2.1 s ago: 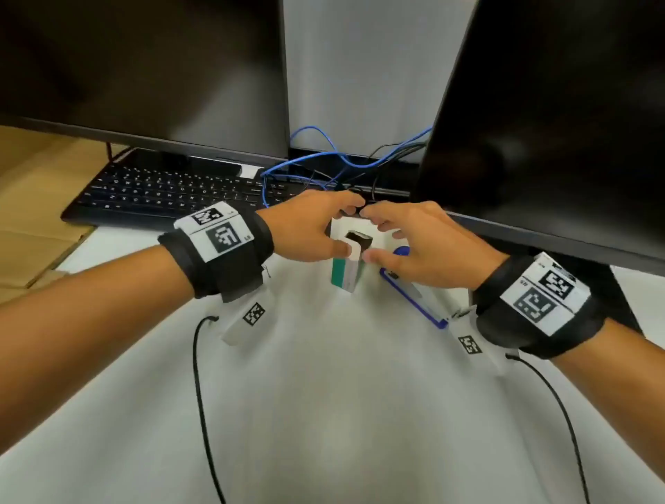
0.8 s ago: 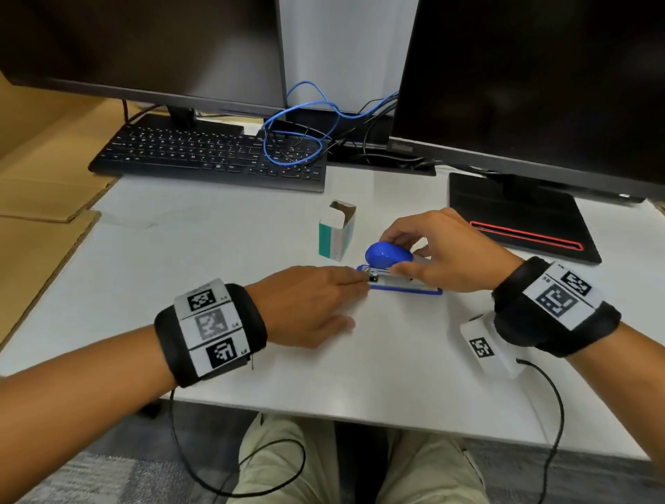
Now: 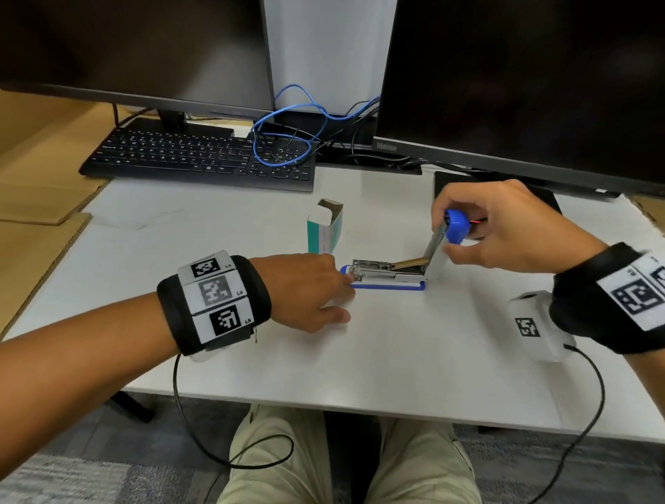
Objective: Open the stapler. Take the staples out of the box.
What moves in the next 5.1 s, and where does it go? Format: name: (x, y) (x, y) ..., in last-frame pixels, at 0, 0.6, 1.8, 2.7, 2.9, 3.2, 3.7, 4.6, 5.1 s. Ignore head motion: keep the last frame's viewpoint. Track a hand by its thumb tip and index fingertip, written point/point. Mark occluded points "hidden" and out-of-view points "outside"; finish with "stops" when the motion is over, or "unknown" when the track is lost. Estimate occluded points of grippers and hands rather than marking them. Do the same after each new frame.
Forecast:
blue and white stapler: (395, 272) (406, 278) (401, 284) stops
teal and white staple box: (324, 228) (324, 228) (348, 237) (374, 246) (374, 247) (375, 248) (376, 250) (378, 244) (383, 242)
left hand: (353, 315)/(341, 303) (345, 321)/(344, 298) (348, 243)/(352, 215) (368, 250)/(374, 202) (369, 253)/(376, 188) (368, 254)/(379, 182) (366, 255)/(378, 176) (375, 251)/(377, 185) (356, 219)/(354, 217)
right hand: (445, 254)/(438, 230) (473, 301)/(463, 276) (382, 239)/(371, 225) (361, 227)/(371, 219) (366, 235)/(358, 232) (367, 235)/(357, 237) (366, 234)/(359, 237) (369, 219)/(358, 212) (369, 222)/(358, 219)

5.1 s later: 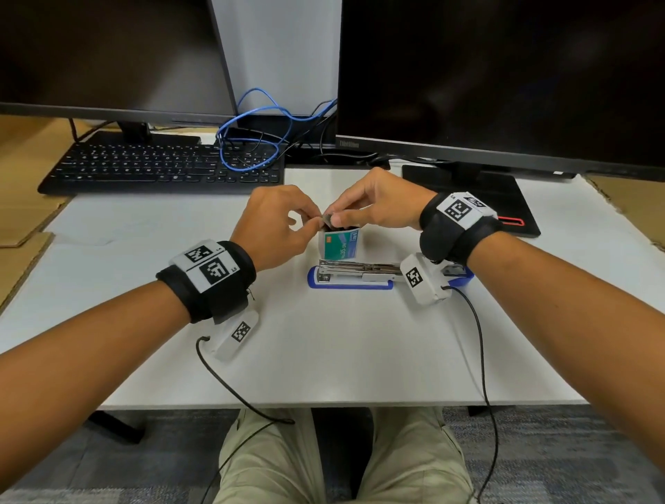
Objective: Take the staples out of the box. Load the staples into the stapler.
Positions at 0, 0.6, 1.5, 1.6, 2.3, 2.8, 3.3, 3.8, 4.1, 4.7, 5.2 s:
silver strip of staples: (325, 219) (329, 197) (352, 260) (349, 261) (339, 266) hidden hidden hidden hidden hidden hidden
left hand: (322, 216)/(321, 215) (316, 181)/(314, 186) (353, 264)/(344, 256) (347, 265)/(339, 258) (333, 268)/(334, 260) (332, 227)/(314, 236) (329, 218)/(329, 202) (317, 221)/(313, 203) (316, 221)/(313, 206) (315, 222)/(311, 208) (322, 224)/(319, 211)
right hand: (336, 218)/(326, 217) (339, 207)/(326, 192) (363, 263)/(355, 254) (358, 265)/(352, 255) (346, 269)/(342, 260) (365, 236)/(362, 222) (349, 231)/(340, 217) (331, 216)/(323, 216) (314, 217)/(319, 211) (320, 215)/(326, 219) (319, 226)/(327, 221)

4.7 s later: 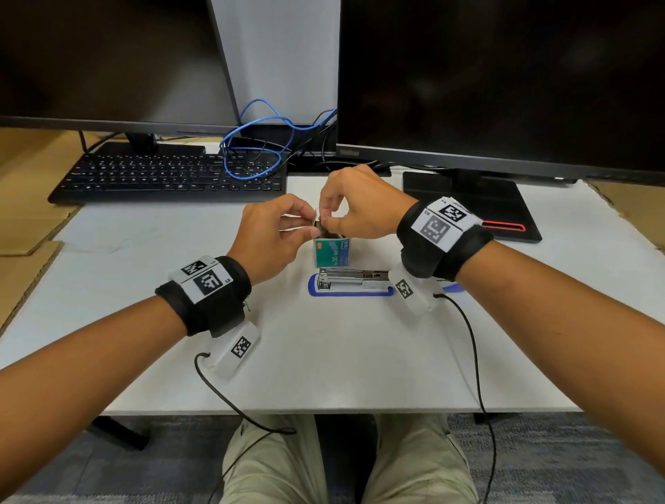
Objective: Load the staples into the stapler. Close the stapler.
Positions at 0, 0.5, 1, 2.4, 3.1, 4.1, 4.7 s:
blue and white stapler: (359, 282) (359, 282) (359, 282) (381, 279) (374, 276) (328, 260) (309, 234)
teal and white staple box: (331, 249) (335, 250) (333, 249) (318, 216) (318, 216) (313, 220) (315, 203)
left hand: (316, 230)/(312, 216) (322, 232)/(319, 219) (326, 238)/(327, 228) (340, 279)/(345, 271) (340, 291)/(341, 255) (313, 262)/(314, 243) (295, 235)/(295, 216)
right hand: (321, 223)/(326, 226) (320, 233)/(327, 229) (342, 228)/(340, 227) (441, 294)/(430, 277) (390, 245)/(382, 210) (322, 224)/(323, 209) (318, 207)/(322, 194)

